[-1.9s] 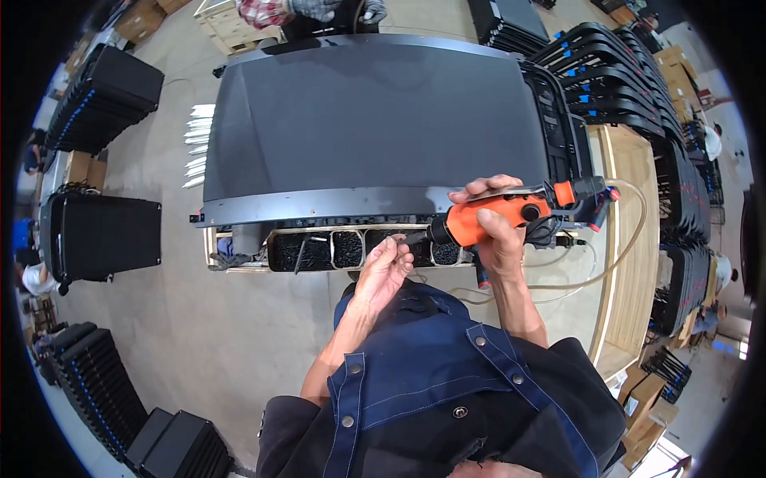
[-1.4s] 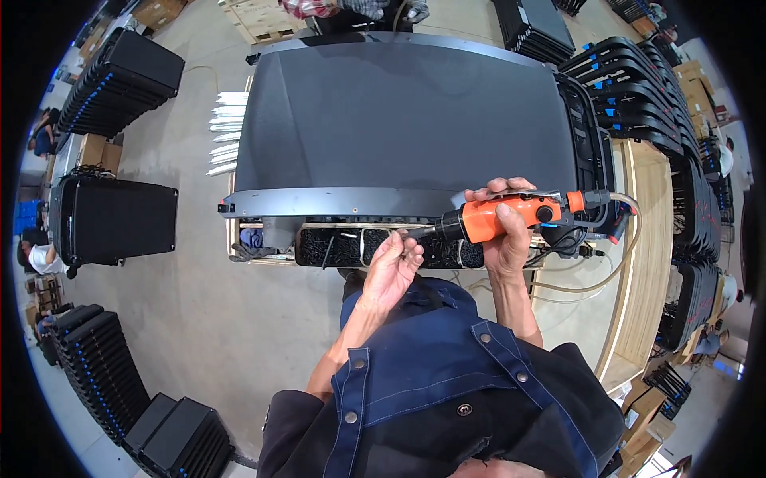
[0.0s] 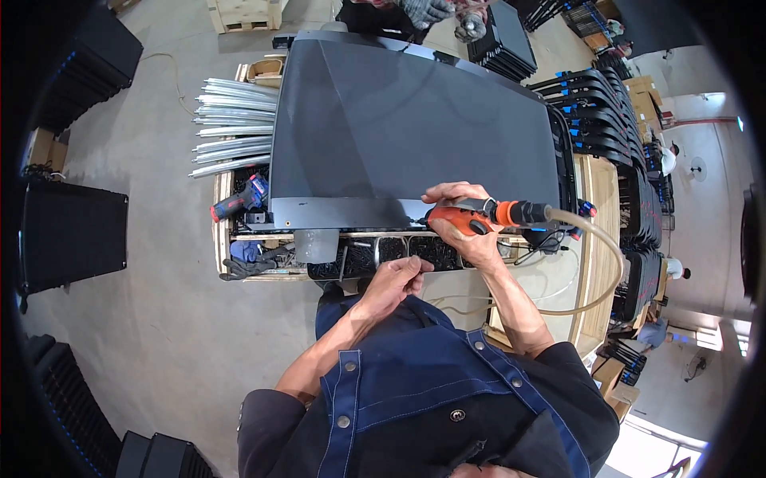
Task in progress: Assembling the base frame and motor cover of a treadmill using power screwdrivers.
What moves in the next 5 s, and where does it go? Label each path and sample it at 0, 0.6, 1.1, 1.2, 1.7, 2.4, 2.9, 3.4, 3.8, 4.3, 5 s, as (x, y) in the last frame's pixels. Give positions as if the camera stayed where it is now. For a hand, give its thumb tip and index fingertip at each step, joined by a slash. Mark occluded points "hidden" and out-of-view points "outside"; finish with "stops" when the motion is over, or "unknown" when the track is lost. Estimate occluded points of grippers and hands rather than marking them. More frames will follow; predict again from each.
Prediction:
orange pneumatic screwdriver: (473, 216) (480, 208) (503, 205) (512, 211) (469, 214) (296, 195) (279, 201) (450, 228) (551, 290) (557, 267) (530, 248)
left hand: (418, 260)/(430, 270) (406, 261)/(420, 269) (386, 252)/(398, 250) (379, 253)/(391, 248) (355, 251)/(366, 245) (295, 223)/(316, 238) (312, 245)/(326, 269) (356, 268)/(365, 263) (413, 255)/(411, 253) (420, 255)/(422, 258) (410, 299)/(410, 297)
right hand: (434, 214)/(444, 196) (436, 218)/(447, 193) (468, 206)/(474, 173) (498, 207)/(499, 173) (471, 199)/(468, 175) (277, 215)/(276, 178) (268, 222)/(261, 198) (423, 225)/(445, 197) (550, 280)/(552, 285) (546, 267)/(551, 261) (519, 245)/(521, 241)

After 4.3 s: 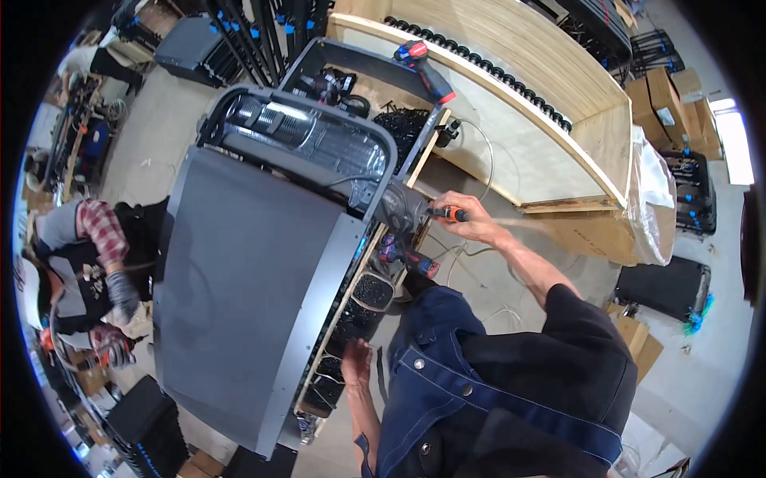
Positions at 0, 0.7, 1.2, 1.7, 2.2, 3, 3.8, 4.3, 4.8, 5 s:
orange pneumatic screwdriver: (450, 214) (428, 175) (432, 179) (432, 179) (432, 179) (432, 179) (432, 179) hidden hidden hidden
steel roller with black pulley: hidden hidden hidden (563, 151) (552, 169) (495, 96) (410, 186) (434, 173) (446, 166) (450, 174)
small black drive belt loop: hidden hidden hidden hidden hidden hidden (361, 101) (373, 71) (429, 133) (439, 149)
left hand: (348, 343)/(354, 338) (388, 360)/(391, 352) (424, 257)/(423, 250) (538, 111)/(537, 101) (533, 111)/(531, 111) (484, 54)/(481, 49) (408, 181)/(404, 184) (434, 160)/(425, 159) (454, 161)/(417, 157) (460, 168)/(423, 161)
right hand: (444, 217)/(442, 204) (417, 187)/(417, 175) (502, 161)/(494, 157) (552, 159)/(557, 163) (542, 170)/(551, 178) (516, 100)/(523, 126) (362, 111)/(366, 109) (378, 67)/(375, 71) (442, 118)/(437, 128) (452, 136)/(447, 145)

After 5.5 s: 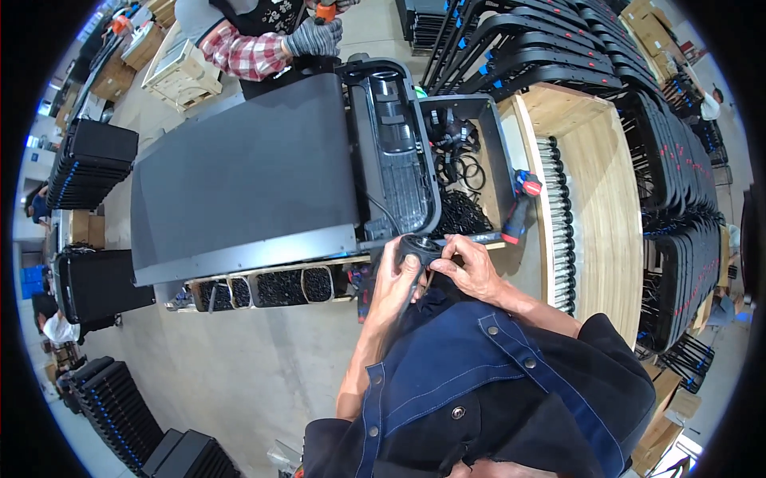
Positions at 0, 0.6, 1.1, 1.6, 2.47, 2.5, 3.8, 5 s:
steel roller with black pulley: (416, 265) (308, 166) (315, 60) (298, 72) hidden hidden hidden hidden
small black drive belt loop: (423, 247) (400, 117) (398, 51) hidden hidden hidden hidden hidden
left hand: (416, 254)/(412, 235) (413, 128)/(380, 111) (309, 89)/(300, 84) (288, 123)/(276, 113) (346, 261)/(343, 264) (348, 262)/(347, 264) (376, 245)/(364, 250) (357, 247)/(357, 246)
right hand: (433, 263)/(450, 257) (392, 141)/(388, 108) (383, 31)/(390, 46) (276, 69)/(293, 79) (308, 65)/(327, 72) (311, 65)/(330, 71) (425, 98)/(425, 105) (462, 208)/(463, 199)

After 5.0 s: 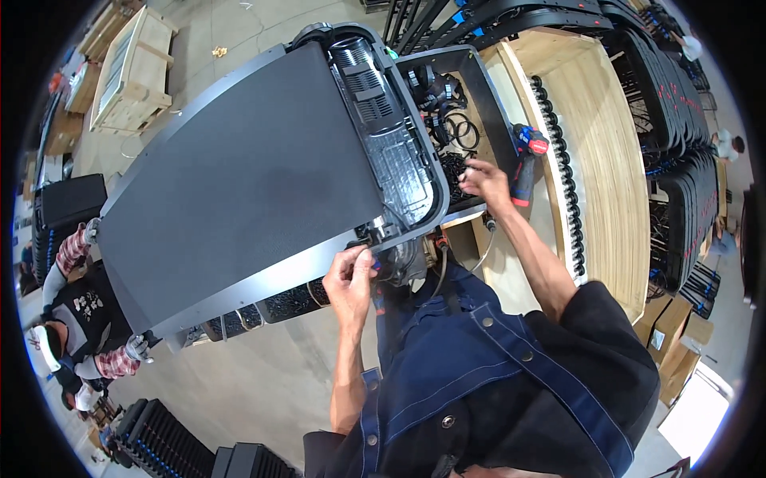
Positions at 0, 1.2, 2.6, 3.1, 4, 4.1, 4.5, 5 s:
blue cordless drill with long bit: (527, 158) (527, 158) (544, 209) (512, 233) (510, 201) (507, 197) (504, 193) (548, 172)
left hand: (366, 253)/(366, 251) (371, 235)/(377, 227) (373, 241)/(372, 236) (375, 240)/(374, 234) (373, 239)/(379, 227) (376, 238)/(379, 224) (341, 193)/(319, 167) (347, 234)/(322, 204)
right hand: (468, 175)/(467, 163) (410, 231)/(409, 230) (522, 231)/(521, 209) (496, 262)/(492, 238) (506, 231)/(499, 219) (504, 229)/(496, 217) (503, 226)/(494, 215) (532, 187)/(536, 176)

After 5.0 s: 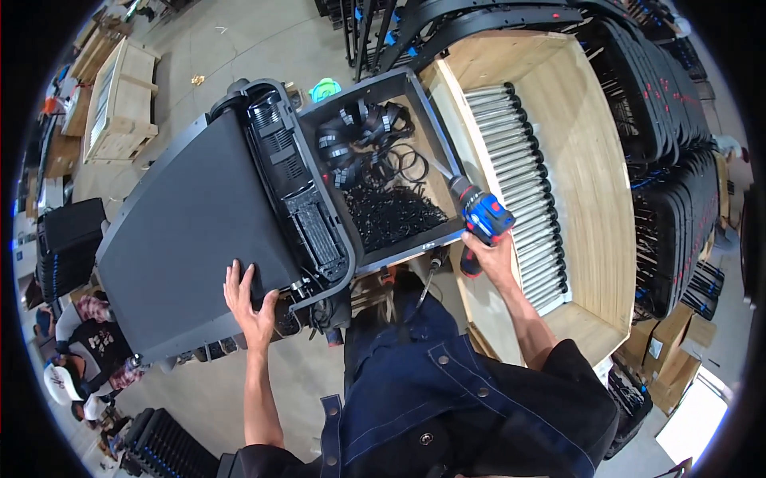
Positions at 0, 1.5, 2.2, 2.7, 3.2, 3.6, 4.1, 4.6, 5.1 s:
treadmill base with black running belt: (213, 233) (201, 261) (193, 260) (198, 238) (187, 239) (188, 238) (168, 289) (152, 221) (229, 222)
left hand: (275, 292)/(252, 268) (176, 328)/(171, 324) (182, 334)/(175, 329) (177, 331)/(171, 326) (185, 336)/(175, 328) (185, 334)/(177, 327) (156, 389)/(145, 385) (68, 331)/(47, 316) (123, 193)/(127, 196)
right hand: (465, 234)/(473, 220) (273, 274)/(276, 265) (271, 266)/(268, 260) (317, 261)/(312, 257) (279, 258)/(274, 259) (283, 255)/(277, 256) (247, 289)/(240, 291) (257, 196)/(245, 193) (280, 300)/(269, 294)

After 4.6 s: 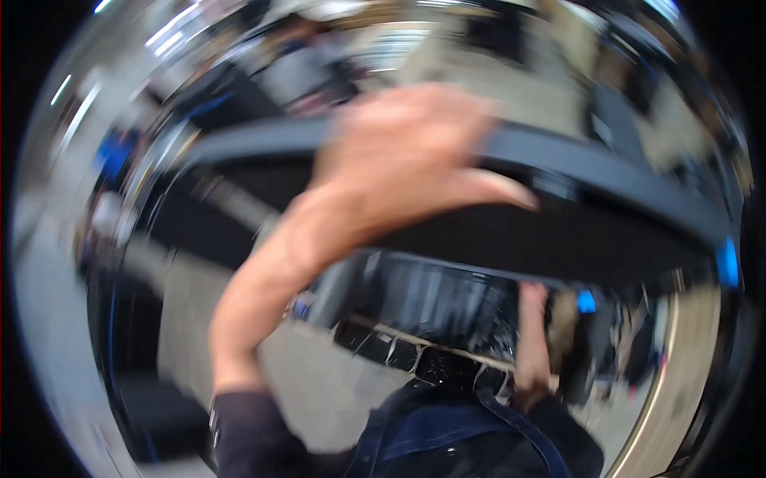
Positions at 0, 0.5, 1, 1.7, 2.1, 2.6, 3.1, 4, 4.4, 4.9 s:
treadmill base with black running belt: (461, 209) (513, 278) (509, 267) (500, 278) stops
blue cordless drill with short bit: (518, 398) (518, 398) (518, 398) (518, 398) (512, 385) (538, 409) (555, 398) (600, 377) (611, 382) (618, 382)
black L-shaped bracket: hidden hidden hidden (542, 306) (542, 306) (542, 306) (542, 306) (534, 305) (549, 338) (574, 344)
left hand: (466, 195)/(437, 119) (459, 158)/(445, 162) (456, 229)/(456, 216) (424, 359)/(423, 349) (478, 389)/(479, 382) (472, 384)/(470, 381) (495, 380)/(501, 381) (524, 302)/(510, 304) (541, 332)/(537, 326) (562, 344)/(565, 342)
right hand: (529, 269)/(519, 259) (514, 360)/(507, 350) (487, 388)/(495, 398) (517, 404)/(531, 392) (503, 402)/(529, 385) (534, 427)/(534, 410) (542, 417)/(542, 400) (578, 392)/(582, 374) (590, 395)/(595, 377) (598, 397)/(604, 376)

